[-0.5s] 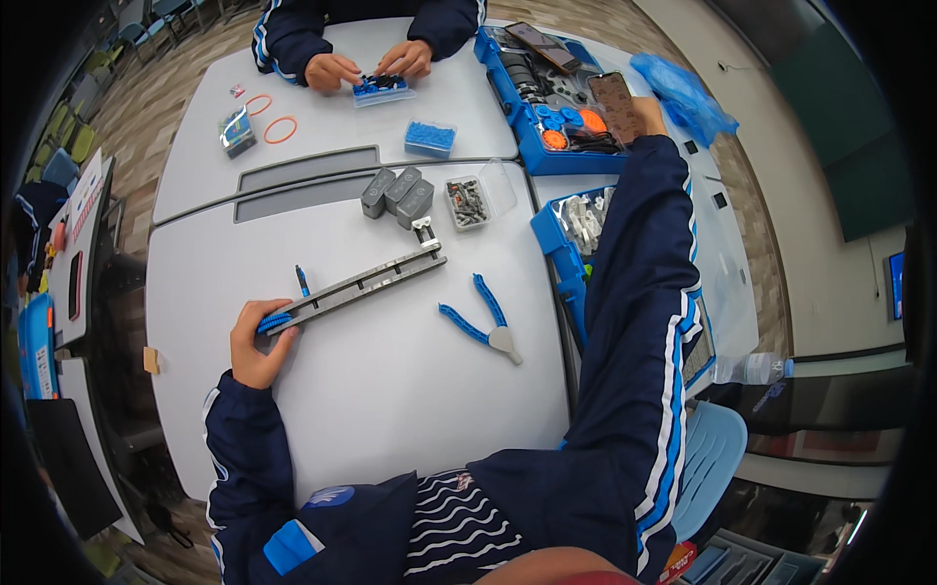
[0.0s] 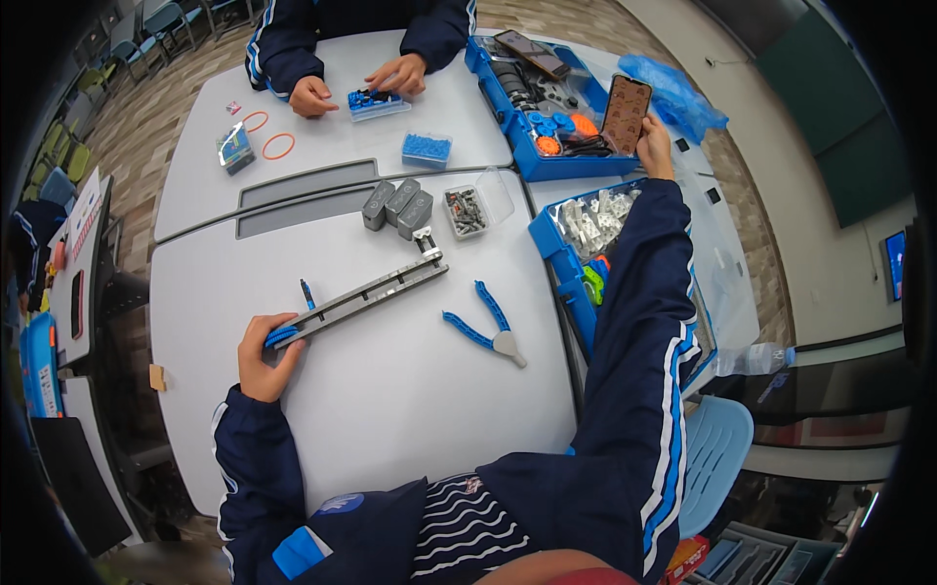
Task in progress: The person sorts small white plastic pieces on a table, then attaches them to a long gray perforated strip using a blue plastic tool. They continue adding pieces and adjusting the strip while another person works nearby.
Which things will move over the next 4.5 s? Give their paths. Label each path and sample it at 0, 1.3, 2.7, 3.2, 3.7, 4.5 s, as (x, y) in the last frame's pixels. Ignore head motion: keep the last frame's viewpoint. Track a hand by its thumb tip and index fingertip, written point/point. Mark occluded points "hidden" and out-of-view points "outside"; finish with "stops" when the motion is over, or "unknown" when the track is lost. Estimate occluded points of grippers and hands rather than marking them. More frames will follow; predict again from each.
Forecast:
left hand: (297, 343)/(292, 318) (591, 120)/(591, 104) (601, 121)/(603, 94) (601, 119)/(592, 101) (590, 126)/(590, 109) (620, 73)/(620, 75)

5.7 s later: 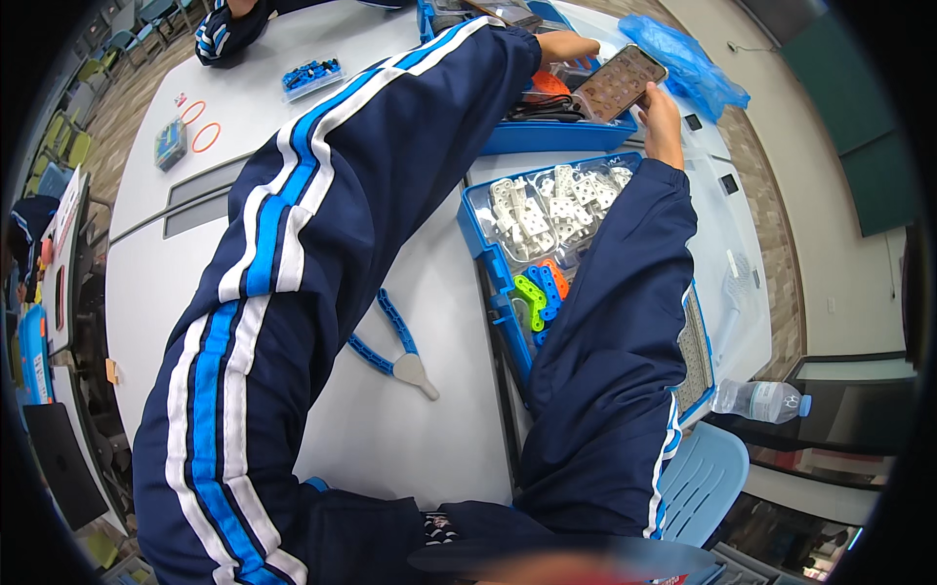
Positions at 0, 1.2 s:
left hand: (598, 49)/(597, 58) (584, 79)/(575, 77)

